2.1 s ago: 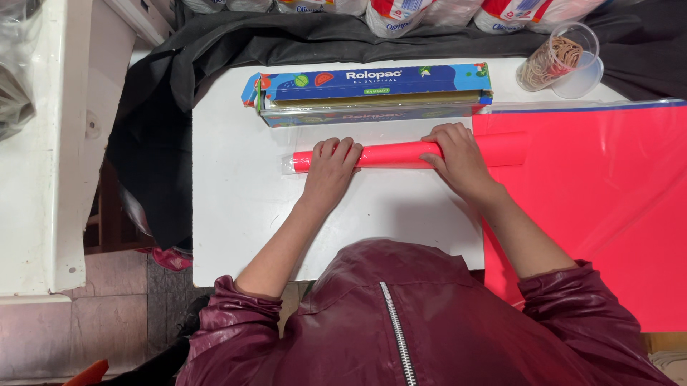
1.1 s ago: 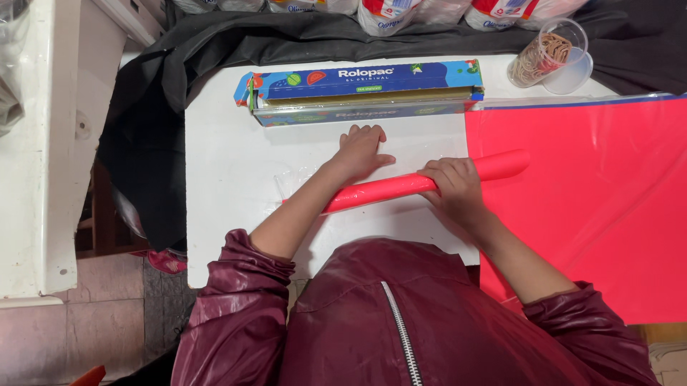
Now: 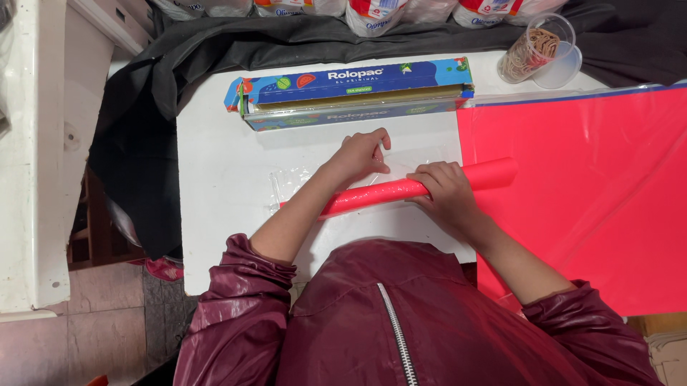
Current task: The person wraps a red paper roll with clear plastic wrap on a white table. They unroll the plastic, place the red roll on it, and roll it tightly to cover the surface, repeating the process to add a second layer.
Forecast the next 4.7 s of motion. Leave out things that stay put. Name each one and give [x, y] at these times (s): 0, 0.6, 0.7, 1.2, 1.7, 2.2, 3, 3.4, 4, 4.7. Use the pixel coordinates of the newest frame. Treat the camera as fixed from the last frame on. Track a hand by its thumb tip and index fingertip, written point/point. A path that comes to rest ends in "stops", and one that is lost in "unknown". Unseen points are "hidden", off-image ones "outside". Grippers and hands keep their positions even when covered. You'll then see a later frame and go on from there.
red paper roll: [397, 191] [395, 187] [396, 186] [397, 184] [397, 183] [393, 179] [390, 166] [389, 161] [391, 154] [390, 152]
left hand: [388, 171]/[388, 152] [385, 165]/[384, 152] [387, 162]/[381, 154] [349, 151]/[337, 173] [301, 173]/[295, 173] [361, 195]/[355, 174] [345, 181]/[343, 163] [345, 177]/[340, 151] [298, 152]/[303, 134] [268, 172]/[265, 170]
right hand: [404, 198]/[410, 176] [406, 196]/[408, 171] [407, 195]/[410, 171] [408, 194]/[410, 171] [407, 193]/[410, 169] [403, 186]/[407, 164] [398, 176]/[406, 153] [398, 168]/[401, 148] [394, 164]/[396, 143] [393, 161]/[396, 142]

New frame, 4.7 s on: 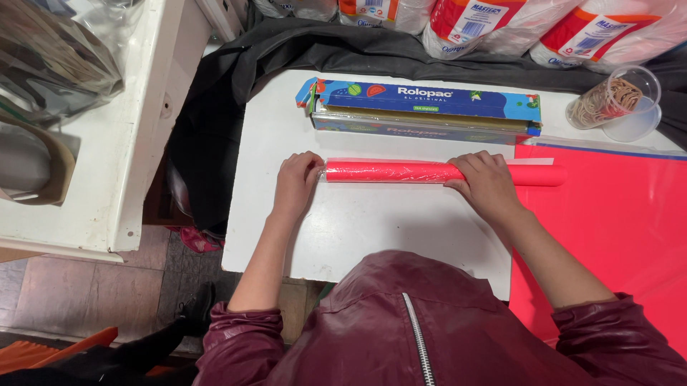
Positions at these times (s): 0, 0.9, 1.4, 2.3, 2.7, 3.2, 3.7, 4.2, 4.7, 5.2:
red paper roll: [443, 173] [443, 172] [441, 173] [460, 174] [462, 176] [461, 177] [461, 179] [461, 178] [464, 178] [470, 176]
left hand: [323, 169]/[321, 167] [320, 194]/[323, 176] [327, 177]/[324, 175] [336, 166]/[331, 162] [338, 170]/[337, 166] [336, 162]/[335, 161] [341, 171]/[336, 166] [336, 166]/[334, 158] [344, 175]/[346, 163] [335, 161]/[349, 146]
right hand: [445, 182]/[451, 164] [444, 180]/[449, 164] [443, 181]/[448, 164] [472, 186]/[478, 163] [474, 187]/[480, 164] [472, 190]/[478, 167] [470, 189]/[475, 169] [473, 188]/[479, 168] stops

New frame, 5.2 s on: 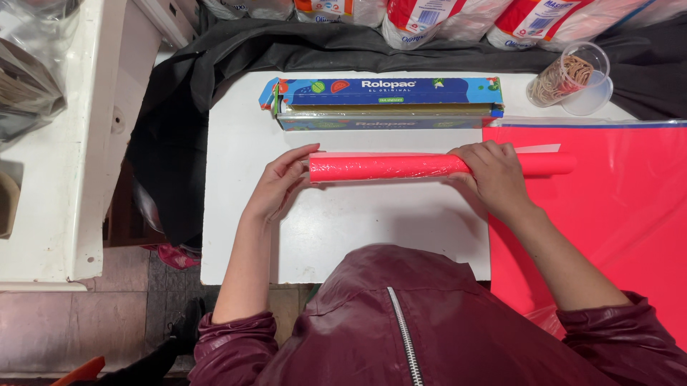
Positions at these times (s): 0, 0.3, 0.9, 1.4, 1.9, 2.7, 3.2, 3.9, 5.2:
red paper roll: [440, 165] [435, 170] [370, 173] [348, 177] [343, 172] [370, 159] [359, 163] [360, 162] [365, 142]
left hand: [305, 163]/[317, 147] [363, 196]/[357, 143] [356, 186]/[361, 164] [386, 182]/[396, 168] [397, 193]/[417, 158] [375, 167]/[387, 149] [365, 174]/[372, 153] [369, 173]/[370, 154] [294, 119]/[285, 93]
right hand: [448, 175]/[453, 154] [424, 182]/[429, 161] [444, 180]/[452, 153] [422, 189]/[436, 163] [418, 195]/[430, 168] [449, 181]/[454, 163] [498, 120]/[496, 111] [366, 119]/[370, 118] [506, 119]/[494, 113]

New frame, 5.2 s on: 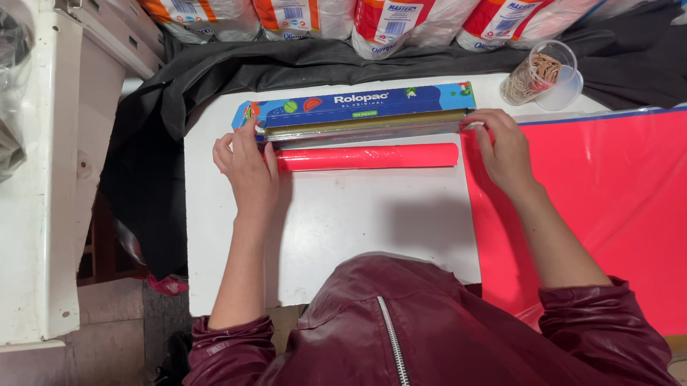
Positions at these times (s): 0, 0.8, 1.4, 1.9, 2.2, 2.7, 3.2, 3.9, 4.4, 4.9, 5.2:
clear plastic wrap sheet: hidden [370, 130] [371, 124] [371, 107] [376, 92] [382, 57] [396, 91] [377, 194] [376, 196] [374, 193] [374, 190]
left hand: [267, 143]/[255, 119] [272, 133]/[257, 111] [269, 132]/[258, 116] [260, 115]/[246, 97] [246, 87]/[232, 74] [221, 46]/[201, 27] [221, 89]/[193, 71] [269, 245]/[258, 235] [277, 250]/[266, 236] [238, 218]/[232, 200] [264, 183]/[251, 157]
right hand: [479, 124]/[466, 120] [469, 116]/[468, 118] [471, 109]/[486, 105] [484, 85]/[503, 91] [503, 62]/[532, 70] [543, 9]/[562, 19] [587, 49]/[616, 68] [500, 234]/[527, 245] [493, 234]/[519, 244] stops

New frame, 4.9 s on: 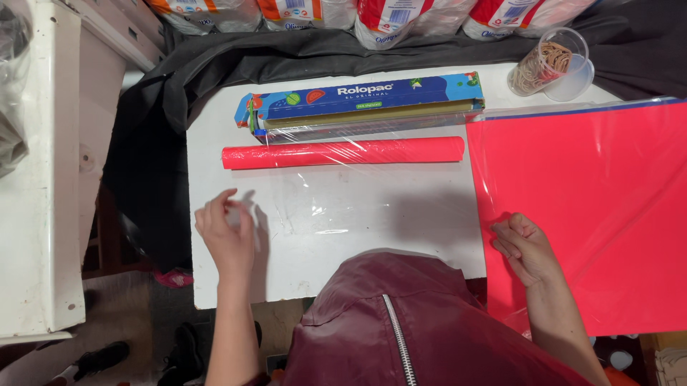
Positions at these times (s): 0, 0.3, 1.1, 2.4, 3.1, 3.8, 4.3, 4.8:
red paper roll: [343, 153] [344, 154] [294, 173] stops
left hand: [241, 209]/[235, 191] [266, 174]/[253, 148] [294, 196]/[282, 191] [290, 211]/[279, 213] [255, 186]/[238, 186] [262, 150]/[248, 157] [263, 148]/[249, 153] [262, 145]/[252, 150]
right hand: [497, 229]/[523, 237] [496, 230]/[521, 238] [495, 230]/[522, 236] [473, 222]/[493, 234] [448, 177]/[456, 166] [251, 140]/[256, 138] [282, 129]/[287, 132] [370, 124]/[371, 125]

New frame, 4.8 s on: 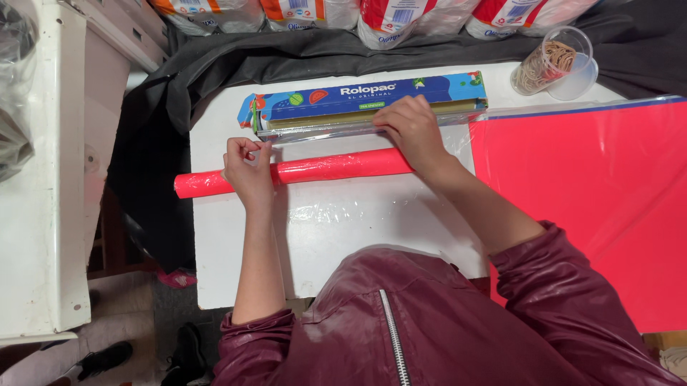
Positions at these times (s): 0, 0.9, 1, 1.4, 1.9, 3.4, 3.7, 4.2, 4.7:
red paper roll: [297, 172] [297, 172] [297, 172] [299, 174] [300, 171] [318, 177] [320, 192] [321, 210] [323, 208]
clear plastic wrap sheet: [374, 180] [376, 180] [376, 180] [375, 184] [377, 181] [388, 155] [387, 170] [390, 201] [393, 195]
left hand: [266, 145]/[256, 149] [268, 145]/[258, 149] [268, 146]/[258, 150] [305, 186]/[301, 175] [315, 181]/[321, 161] [311, 196]/[321, 156] [306, 195]/[325, 172] [325, 195]/[344, 184] [336, 208]/[349, 192]
right hand: [374, 122]/[375, 124] [478, 112]/[479, 110] [480, 113]/[482, 107] [434, 169]/[443, 163] [387, 175]/[387, 149] [529, 141]/[474, 119] [451, 191]/[496, 117] [486, 191]/[489, 186] [503, 183]/[512, 172]

